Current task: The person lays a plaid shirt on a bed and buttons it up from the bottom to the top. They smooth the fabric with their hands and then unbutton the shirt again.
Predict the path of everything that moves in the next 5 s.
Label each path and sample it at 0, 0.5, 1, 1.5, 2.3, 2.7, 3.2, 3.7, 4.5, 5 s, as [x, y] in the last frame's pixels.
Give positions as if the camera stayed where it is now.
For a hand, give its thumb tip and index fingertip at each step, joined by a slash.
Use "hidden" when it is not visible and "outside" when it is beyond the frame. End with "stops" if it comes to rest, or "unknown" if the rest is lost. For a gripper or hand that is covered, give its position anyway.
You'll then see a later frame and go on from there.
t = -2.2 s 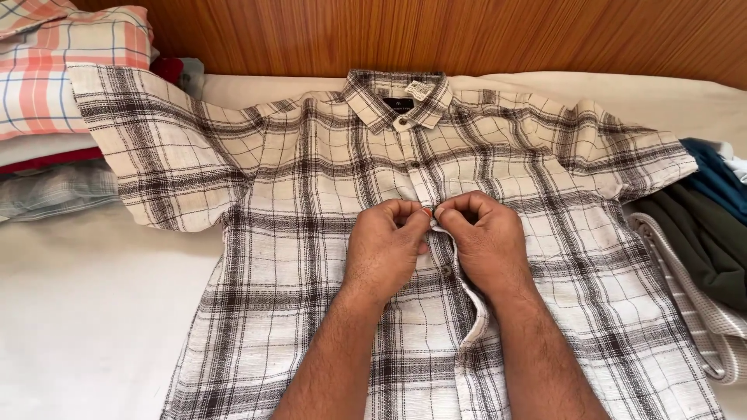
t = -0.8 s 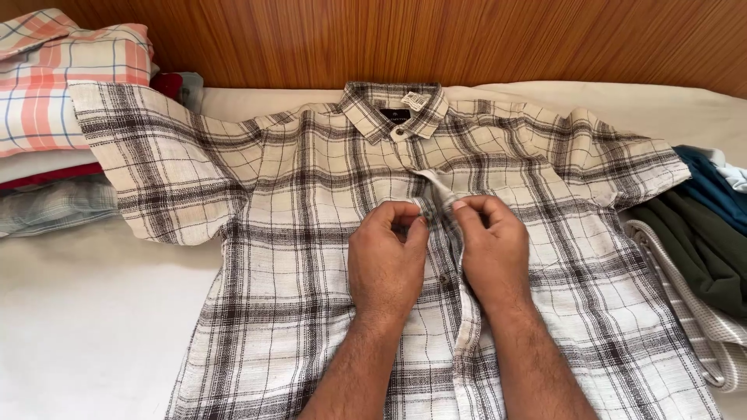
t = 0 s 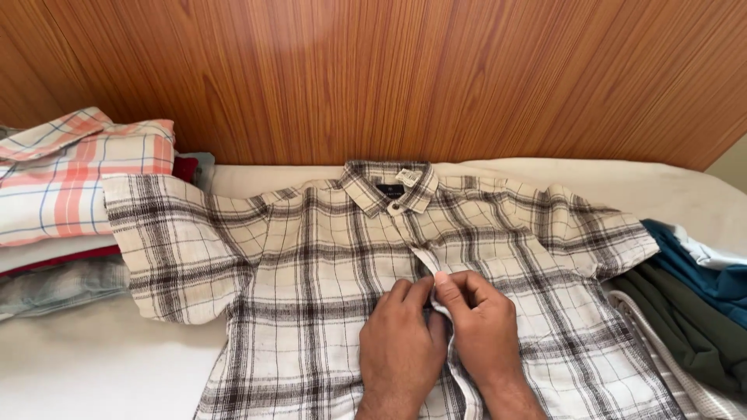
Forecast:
left hand: [436, 309]/[428, 284] [417, 292]/[415, 289] [408, 256]/[396, 262] [412, 257]/[405, 259] [413, 263]/[399, 262] [415, 262]/[401, 261] [412, 261]/[404, 260] [413, 259]/[411, 253] [410, 267]/[421, 260] [390, 254]/[387, 239]
right hand: [438, 277]/[438, 287] [420, 268]/[417, 255] [427, 281]/[421, 251] [428, 265]/[423, 249] [422, 266]/[421, 257] [422, 265]/[421, 256] [423, 267]/[418, 254] [426, 264]/[425, 248] [419, 260]/[423, 239] [413, 270]/[419, 245]

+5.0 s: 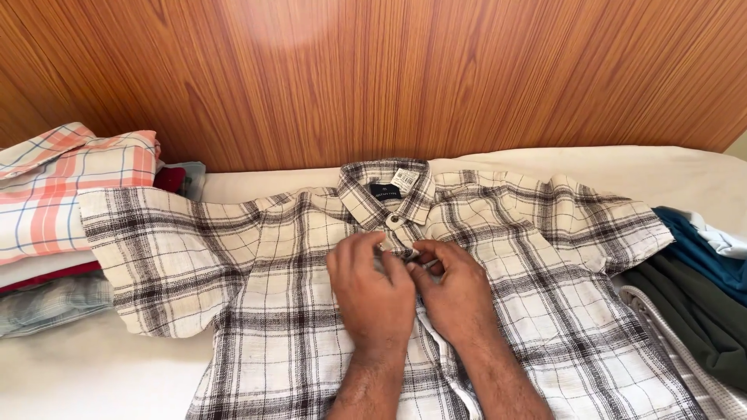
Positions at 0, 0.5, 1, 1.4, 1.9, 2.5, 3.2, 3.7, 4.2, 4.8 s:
cream and brown plaid short-sleeve shirt: [426, 355] [423, 353] [422, 350] [422, 350] [420, 348] [421, 349] [423, 348] [419, 347] [423, 346] [412, 336]
left hand: [384, 256]/[381, 240] [402, 230]/[380, 226] [400, 236]/[393, 234] [400, 244]/[397, 242] [409, 249]/[399, 250] [408, 249]/[397, 241] [412, 251]/[407, 243] [406, 249]/[412, 225] [378, 231]/[392, 204] [364, 177]/[364, 162]
right hand: [410, 270]/[416, 244] [421, 262]/[418, 255] [421, 262]/[416, 261] [417, 256]/[412, 247] [420, 257]/[417, 248] [422, 261]/[415, 250] [420, 267]/[412, 246] [430, 251]/[429, 230] [480, 233]/[456, 230] [451, 238]/[431, 242]

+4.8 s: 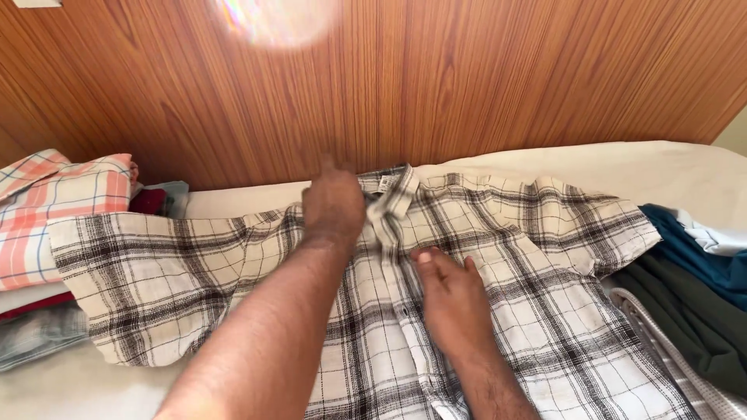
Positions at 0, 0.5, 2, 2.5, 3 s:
cream and brown plaid short-sleeve shirt: [403, 356] [402, 359] [394, 364] [404, 348] [402, 391]
left hand: [347, 194]/[347, 179] [384, 199]/[373, 183] outside unknown
right hand: [435, 254]/[417, 258] [402, 280]/[399, 254] outside/[445, 405] outside outside

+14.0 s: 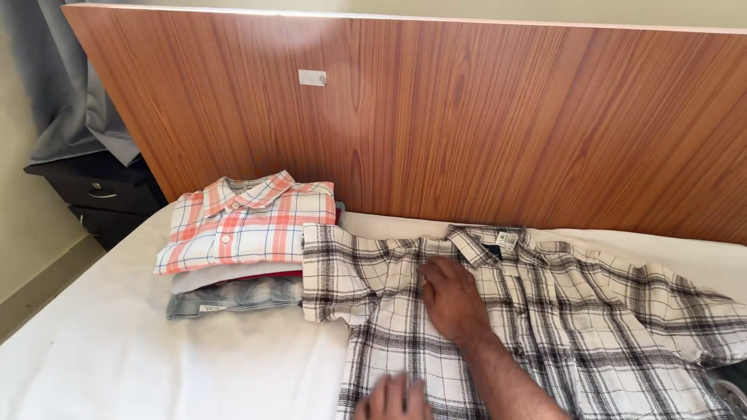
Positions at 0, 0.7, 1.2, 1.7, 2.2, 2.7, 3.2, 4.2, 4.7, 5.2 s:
cream and brown plaid short-sleeve shirt: [514, 356] [505, 348] [513, 353] [507, 356] [532, 379] [546, 408] [532, 398] [534, 395] [531, 398] [552, 406]
left hand: [423, 401]/[411, 370] [440, 407]/[408, 365] [449, 413]/[413, 369] [433, 407]/[395, 358] [443, 409]/[398, 362] outside outside unknown
right hand: [428, 284]/[423, 269] [382, 267]/[380, 244] [411, 270]/[423, 247] [436, 299]/[451, 272] [434, 362]/[446, 324] outside/[478, 415] outside outside outside outside

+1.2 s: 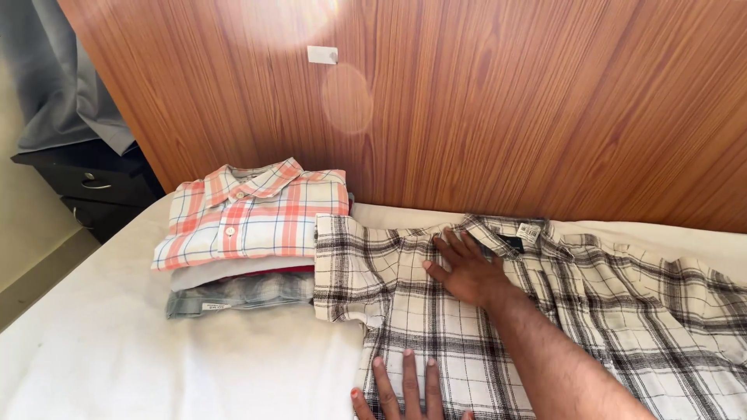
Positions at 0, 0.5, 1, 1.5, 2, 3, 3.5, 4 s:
cream and brown plaid short-sleeve shirt: [535, 348] [530, 351] [561, 378] [578, 409] [557, 396] [557, 392] [555, 396] [580, 406]
left hand: [465, 409]/[427, 363] [452, 404]/[410, 352] [465, 408]/[418, 358] outside/[372, 419] outside unknown
right hand: [426, 260]/[437, 236] [454, 291]/[468, 262] [455, 358]/[465, 317] outside/[505, 416] outside outside outside outside

